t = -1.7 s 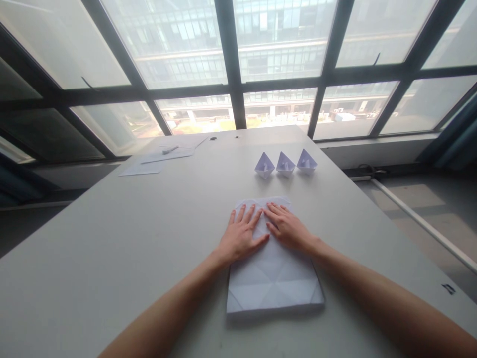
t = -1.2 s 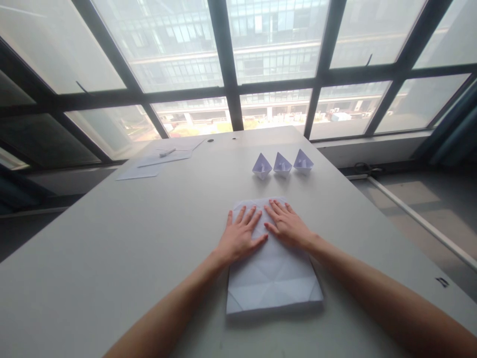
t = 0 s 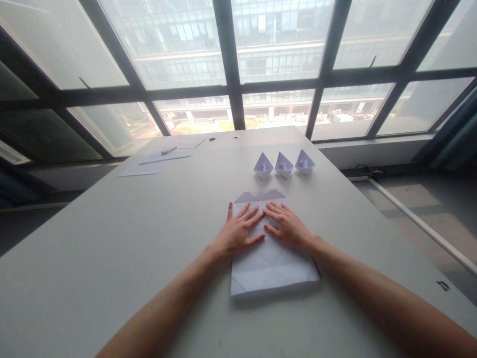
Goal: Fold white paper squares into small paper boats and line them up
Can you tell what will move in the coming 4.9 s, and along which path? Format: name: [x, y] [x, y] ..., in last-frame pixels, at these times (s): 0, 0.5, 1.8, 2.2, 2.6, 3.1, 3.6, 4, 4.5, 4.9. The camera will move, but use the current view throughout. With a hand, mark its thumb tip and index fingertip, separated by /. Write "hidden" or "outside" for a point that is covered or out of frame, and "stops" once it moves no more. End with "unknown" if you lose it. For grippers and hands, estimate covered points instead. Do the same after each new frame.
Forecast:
creased white paper sheet: [271, 240] [271, 240] [262, 222] [262, 220] [260, 205] [260, 198] [258, 211] [262, 216] [263, 230] [263, 231]
left hand: [263, 235]/[266, 212] [263, 242]/[262, 211] [245, 217]/[251, 213] [248, 217]/[254, 213] [243, 211]/[254, 206] [243, 208]/[250, 203] [233, 201]/[228, 192] [239, 209]/[239, 201] [265, 232]/[264, 211] [267, 233]/[268, 210]
right hand: [267, 226]/[262, 210] [263, 233]/[260, 212] [278, 211]/[275, 212] [279, 212]/[275, 212] [280, 208]/[277, 210] [281, 205]/[274, 203] [283, 200]/[289, 184] [280, 203]/[285, 189] [274, 217]/[266, 201] [264, 225]/[260, 209]

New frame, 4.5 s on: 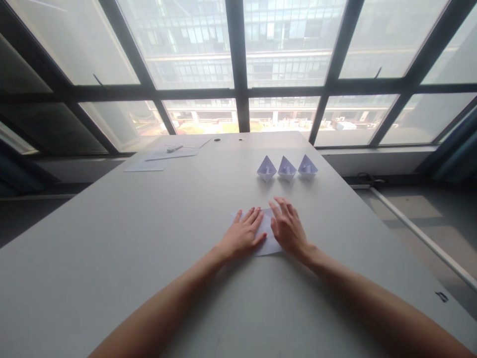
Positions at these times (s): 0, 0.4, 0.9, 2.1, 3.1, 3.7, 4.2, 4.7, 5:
right hand: [275, 220]/[269, 203] [265, 227]/[262, 211] [265, 224]/[265, 209] [266, 225]/[269, 207] [269, 222]/[270, 205] [270, 222]/[272, 207] [268, 223]/[266, 209] unknown

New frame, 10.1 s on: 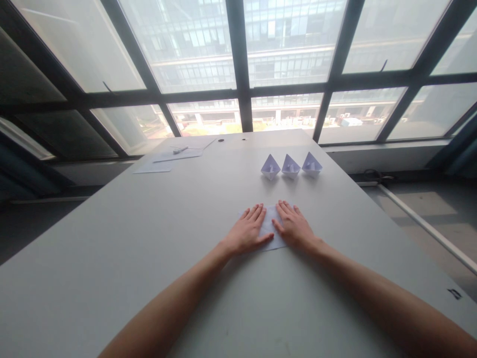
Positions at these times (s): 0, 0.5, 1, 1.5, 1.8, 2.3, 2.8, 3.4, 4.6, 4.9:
right hand: [275, 220]/[276, 204] [275, 220]/[276, 204] [275, 219]/[276, 204] [283, 214]/[287, 199] [271, 226]/[268, 208] [273, 222]/[276, 205] [274, 219]/[280, 203] [272, 223]/[272, 207] stops

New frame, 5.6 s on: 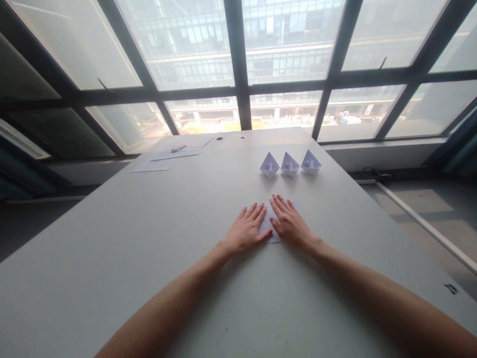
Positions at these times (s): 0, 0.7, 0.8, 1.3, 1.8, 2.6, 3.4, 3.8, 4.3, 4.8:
right hand: [273, 218]/[271, 200] [279, 214]/[284, 199] [281, 213]/[288, 198] [272, 220]/[272, 205] [271, 223]/[270, 205] [277, 215]/[280, 200] [270, 223]/[267, 205] [281, 214]/[280, 201] [271, 224]/[267, 207] [275, 217]/[276, 203]

